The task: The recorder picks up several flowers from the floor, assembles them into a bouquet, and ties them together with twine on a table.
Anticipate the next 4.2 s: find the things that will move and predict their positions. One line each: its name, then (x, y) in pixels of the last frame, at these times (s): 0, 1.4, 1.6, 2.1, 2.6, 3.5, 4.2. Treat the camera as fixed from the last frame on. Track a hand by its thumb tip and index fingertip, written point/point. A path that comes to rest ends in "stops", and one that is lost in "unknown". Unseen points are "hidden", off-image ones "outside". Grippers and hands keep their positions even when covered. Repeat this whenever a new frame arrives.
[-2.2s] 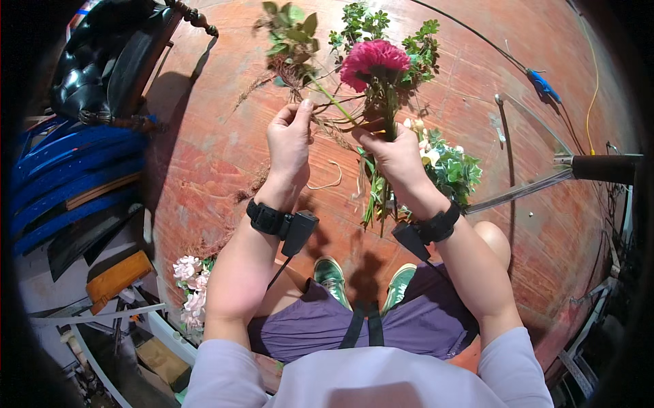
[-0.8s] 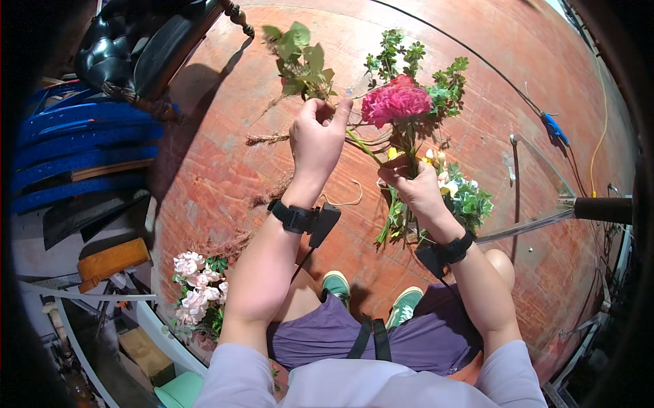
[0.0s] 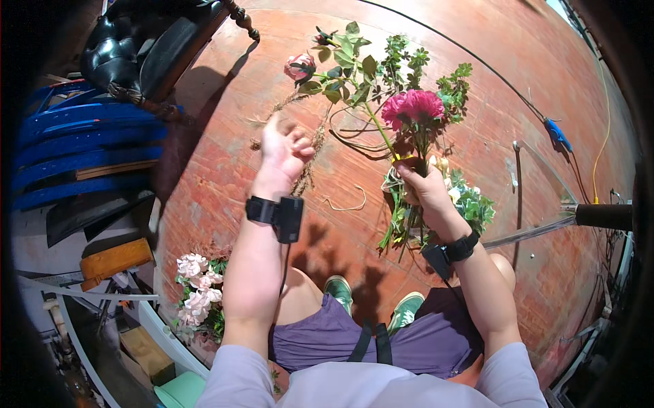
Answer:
red and pink flower bouquet: (407, 124) (438, 123) (441, 130) (444, 132) (455, 132) (477, 134) (424, 96)
left hand: (278, 112)/(290, 126) (406, 168)/(415, 160) (414, 184)/(412, 177) (407, 194)/(405, 187) (410, 195)/(403, 178) (425, 199)/(428, 191) (407, 151)/(408, 159)
right hand: (400, 166)/(400, 166) (453, 141)/(441, 146) (445, 152)/(423, 150) (428, 158)/(420, 162) (446, 154)/(433, 152) (450, 156)/(442, 156) (454, 149)/(417, 139)

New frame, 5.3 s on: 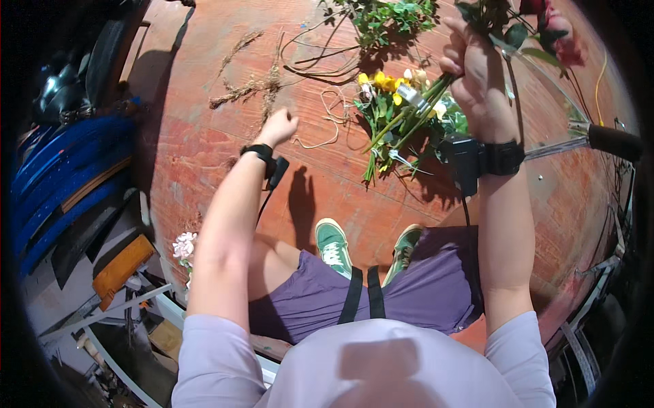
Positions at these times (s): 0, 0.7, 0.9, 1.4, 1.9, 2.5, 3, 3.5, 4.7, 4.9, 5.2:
red and pink flower bouquet: (493, 22) (513, 49) (502, 50) (476, 30) (490, 37) (487, 31) (453, 17) (424, 33) (426, 51) (423, 54) (421, 58)
long tangled twine: (335, 105) (357, 105) (356, 109) (262, 143) (284, 153) stops
short piece of twine: (323, 142) (323, 142) (323, 142) (323, 142) (323, 142) (355, 124) (465, 51) hidden (303, 100) (303, 113) (306, 118)
left hand: (297, 118)/(288, 120) (347, 111)/(341, 111) (302, 114)/(290, 115) (202, 135)/(203, 135) (335, 141)/(326, 135) (341, 140)/(338, 137) (350, 89)/(347, 94) (380, 125)/(373, 119) (359, 108)/(352, 106) (356, 110)/(348, 108) (353, 115)/(344, 108)
right hand: (449, 19)/(463, 37) (480, 27)/(471, 32) (480, 29)/(465, 32) (443, 21)/(457, 35) (444, 16)/(455, 33) (442, 24)/(461, 42) (416, 25)/(441, 46) (375, 46)/(400, 67) (378, 69)/(369, 80) stops

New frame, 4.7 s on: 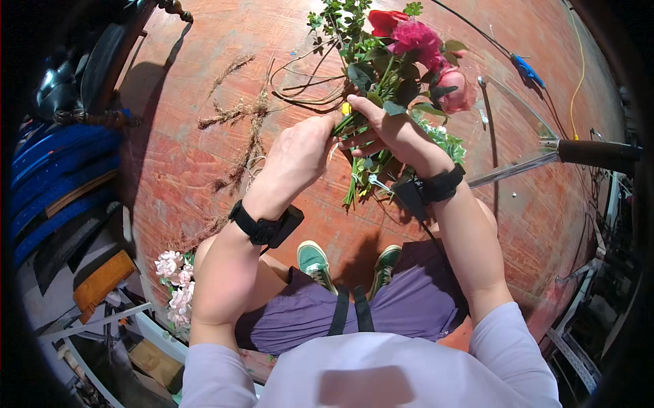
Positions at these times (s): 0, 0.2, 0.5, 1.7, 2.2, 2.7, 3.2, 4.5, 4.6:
red and pink flower bouquet: (396, 82) (394, 84) (392, 88) (396, 79) (411, 80) (398, 76) (392, 78) (378, 93) (377, 94)
short piece of twine: (332, 149) (330, 151) (328, 154) (327, 117) (344, 126) (354, 133) (378, 141) (370, 146) (369, 145)
left hand: (334, 136)/(328, 135) (331, 138)/(324, 136) (328, 142)/(320, 136) (315, 118)/(308, 115) (348, 128)/(350, 123) (357, 138)/(353, 138) (369, 147)/(366, 153) (362, 132)/(357, 143) (362, 132)/(357, 142)
right hand: (352, 99)/(344, 110) (352, 103)/(346, 110) (348, 100)/(345, 113) (360, 105)/(354, 104) (389, 85)/(373, 99) (366, 102)/(362, 109) (367, 107)/(355, 128) (355, 107)/(360, 130) (356, 106)/(359, 130)

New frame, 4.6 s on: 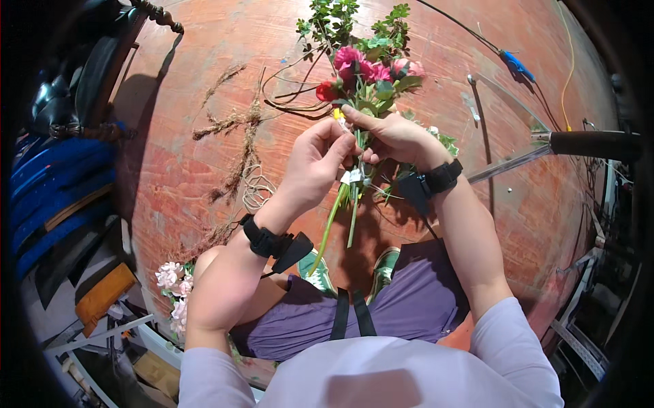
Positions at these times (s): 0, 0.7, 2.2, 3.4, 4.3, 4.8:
red and pink flower bouquet: (366, 99) (342, 143) (336, 132) (329, 120) (335, 142) (336, 147)
short piece of twine: (357, 151) (342, 130) (331, 122) (329, 124) (331, 135) (333, 136)
left hand: (352, 137)/(348, 147) (336, 123)/(337, 132) (329, 124)/(330, 122) (325, 127)/(328, 122) (327, 140)/(332, 129) (324, 133)/(328, 125)
right hand: (345, 112)/(350, 134) (344, 123)/(346, 116) (335, 133)/(335, 134) (336, 131)/(332, 119) (338, 137)/(341, 141) (340, 136)/(340, 133)

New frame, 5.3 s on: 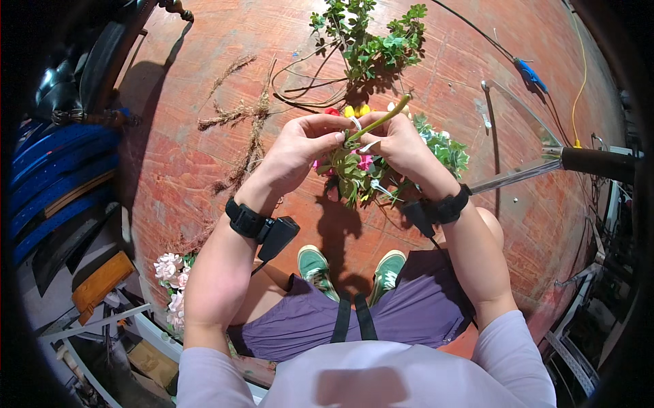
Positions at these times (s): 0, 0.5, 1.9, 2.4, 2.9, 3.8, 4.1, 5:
red and pink flower bouquet: (349, 155) (349, 157) (354, 132) (352, 133) (349, 155) (349, 153) (349, 156) (364, 69)
short piece of twine: (349, 135) (343, 132) (348, 114) (350, 118) (344, 136) (342, 140) (347, 133) (348, 130)
left hand: (343, 135)/(351, 126) (340, 119)/(342, 122) (322, 113)/(323, 121) (315, 99)/(323, 105) (342, 124)/(337, 124) (344, 137)/(346, 130) (343, 140)/(346, 133) (339, 132)/(338, 129)
right hand: (353, 134)/(349, 132) (348, 132)/(346, 135) (375, 112)/(374, 115) (369, 114)/(369, 116) (352, 133)/(354, 130) (351, 136)/(355, 130) (347, 130)/(349, 124) (353, 119)/(345, 113)

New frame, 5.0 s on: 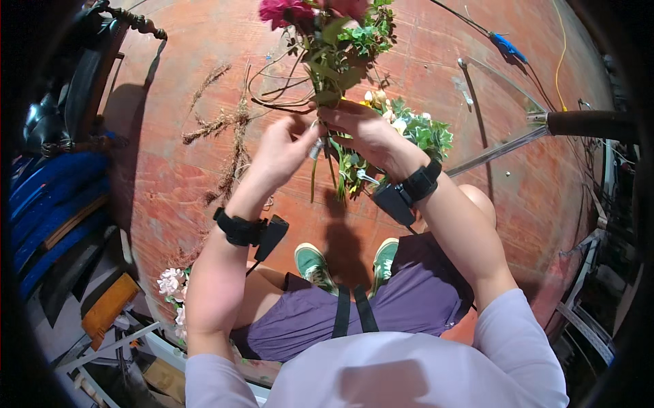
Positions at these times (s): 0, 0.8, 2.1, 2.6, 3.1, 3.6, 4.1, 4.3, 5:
red and pink flower bouquet: (332, 61) (342, 48) (337, 128) stops
pale pink flower bunch: (181, 316) (181, 316) (181, 316) (181, 316) (181, 316) (204, 315) (195, 339) (164, 357) (149, 222)
left hand: (314, 126)/(314, 123) (338, 127)/(345, 119) (357, 189)/(347, 178) (303, 142)/(300, 142) (181, 318)/(190, 315) (243, 320)/(242, 322) (231, 350)/(233, 352) (210, 357)/(212, 356) (199, 292)/(198, 287)
right hand: (325, 111)/(318, 107) (335, 91)/(320, 93) (403, 47)/(399, 40) (287, 63)/(284, 58) (165, 236)/(163, 229) (187, 257)/(186, 252) (190, 276)/(190, 273) (202, 305)/(207, 303) (173, 234)/(178, 240)

